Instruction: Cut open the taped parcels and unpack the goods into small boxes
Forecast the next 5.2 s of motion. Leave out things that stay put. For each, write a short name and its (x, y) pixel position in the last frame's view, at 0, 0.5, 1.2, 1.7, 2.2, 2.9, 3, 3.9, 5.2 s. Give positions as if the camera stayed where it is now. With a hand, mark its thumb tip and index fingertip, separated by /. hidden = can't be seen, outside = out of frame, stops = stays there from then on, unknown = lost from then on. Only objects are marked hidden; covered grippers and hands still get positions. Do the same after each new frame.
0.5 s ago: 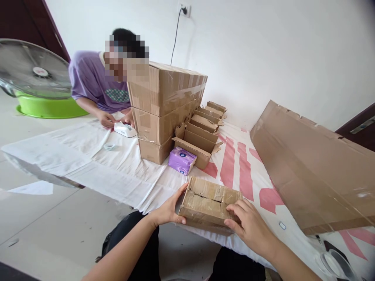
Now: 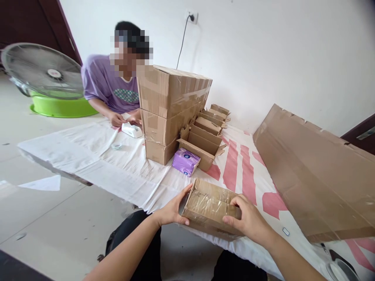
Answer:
small brown cardboard box: (212, 208) (216, 213) (215, 213) (215, 213) (217, 213) (216, 211) (216, 211) (213, 217) (216, 219)
red snack packet: hidden hidden hidden hidden hidden hidden hidden (212, 219) (222, 221)
right hand: (223, 218)/(232, 212) (225, 216)/(231, 215) (214, 216)/(208, 197) (218, 199)/(212, 199) (243, 202)/(241, 206) (255, 249)/(251, 240) (254, 245)/(251, 236) (228, 245)/(227, 223) (248, 223)/(243, 220)

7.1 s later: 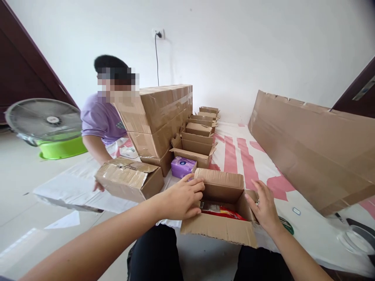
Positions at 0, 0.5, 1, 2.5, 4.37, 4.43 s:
small brown cardboard box: (219, 208) (217, 209) (218, 211) (217, 206) hidden (186, 181)
red snack packet: (221, 212) (218, 211) (224, 213) (221, 150) (212, 218) (213, 218)
left hand: (200, 212)/(200, 206) (181, 207)/(184, 208) (206, 212)/(207, 211) (207, 144)/(211, 139) unknown
right hand: (247, 194)/(249, 182) (241, 198)/(239, 184) (243, 198)/(240, 184) (222, 154)/(227, 145) (224, 210)/(214, 208) (225, 210)/(215, 208)

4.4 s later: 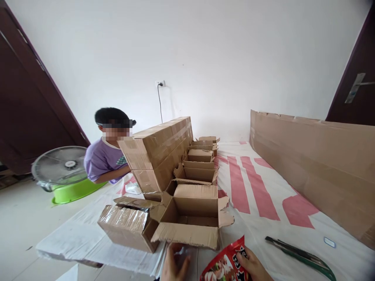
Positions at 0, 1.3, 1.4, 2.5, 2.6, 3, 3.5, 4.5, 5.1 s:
small brown cardboard box: (190, 217) (198, 194) (198, 194) (198, 194) (198, 194) (198, 194) (198, 191) (200, 180) (199, 181)
red snack packet: (226, 265) (224, 267) (225, 267) (208, 231) (208, 232) (209, 232) (193, 213) (194, 195) (202, 214)
left hand: (186, 251)/(180, 246) (192, 240)/(201, 231) (188, 270)/(203, 241) (201, 255)/(211, 236) (206, 254)/(215, 230) (214, 250)/(214, 216) (194, 221)/(196, 202) (199, 201)/(198, 187) (144, 201)/(142, 196)
right hand: (238, 252)/(227, 250) (237, 252)/(228, 247) (238, 250)/(228, 246) (234, 250)/(228, 249) (234, 249)/(229, 250) (237, 244)/(232, 244) stops

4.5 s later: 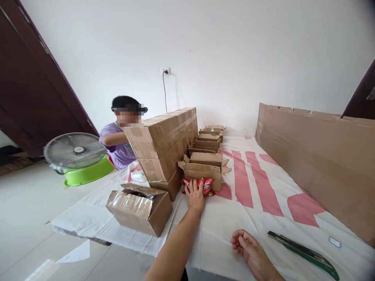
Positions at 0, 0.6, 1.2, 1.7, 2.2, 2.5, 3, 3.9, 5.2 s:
red snack packet: (198, 187) (213, 203) stops
taped cardboard parcel with torn seam: (139, 208) (142, 210) (145, 228) (152, 241) (229, 257) (229, 255) (229, 255) (227, 253) (233, 251)
green utility knife: (304, 254) (304, 254) (304, 254) (304, 254) (304, 254) (291, 244) (241, 218) (297, 231) (295, 242)
left hand: (202, 192)/(201, 179) (149, 189)/(146, 184) (129, 218)/(127, 214) (128, 242)/(133, 230) (192, 243)/(199, 232) (194, 241)/(201, 231) (193, 243)/(201, 229) (193, 241)/(199, 227) (192, 241)/(203, 228)
right hand: (240, 235)/(234, 237) (239, 236)/(234, 238) (240, 236)/(234, 237) (235, 248)/(230, 245) (266, 241)/(260, 226) (296, 247)/(294, 238) (251, 222)/(242, 213) (307, 234)/(297, 224) (259, 259)/(258, 244)

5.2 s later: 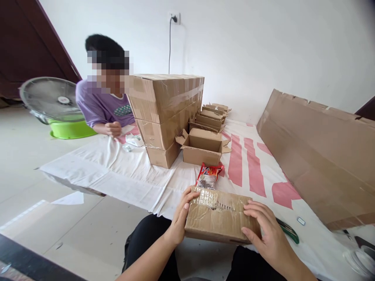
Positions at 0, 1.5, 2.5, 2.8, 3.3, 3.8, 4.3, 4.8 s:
taped cardboard parcel with torn seam: (221, 216) (219, 218) (224, 229) (222, 227) (223, 221) (216, 228) stops
white Meal packet with brown squares: hidden (212, 220) (211, 219) (210, 219) (223, 220) (220, 219) stops
left hand: (186, 203)/(197, 195) (188, 205)/(198, 194) (192, 236)/(199, 193) (192, 235)/(199, 193) (190, 235)/(198, 193) (189, 223)/(193, 192) (193, 220)/(194, 191) (192, 221)/(195, 192)
right hand: (245, 225)/(246, 214) (211, 211)/(210, 210) (211, 204)/(210, 210) (216, 205)/(216, 214) unknown

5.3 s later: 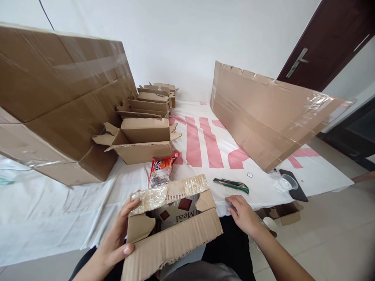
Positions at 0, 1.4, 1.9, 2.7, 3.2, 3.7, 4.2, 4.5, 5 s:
taped cardboard parcel with torn seam: (172, 222) (177, 221) (174, 218) (172, 219) (175, 215) (172, 214) (173, 213) (174, 212) (172, 214)
white Meal packet with brown squares: (176, 212) (176, 213) (173, 213) (171, 209) (175, 206) (168, 209) (171, 212) (172, 211) (172, 207)
left hand: (132, 240)/(139, 200) (128, 248)/(138, 201) (127, 230)/(129, 210) (165, 244)/(160, 200) (165, 245)/(158, 207) (129, 226)/(122, 226) (126, 233)/(133, 222) (132, 232)/(139, 216) (155, 218)/(152, 204)

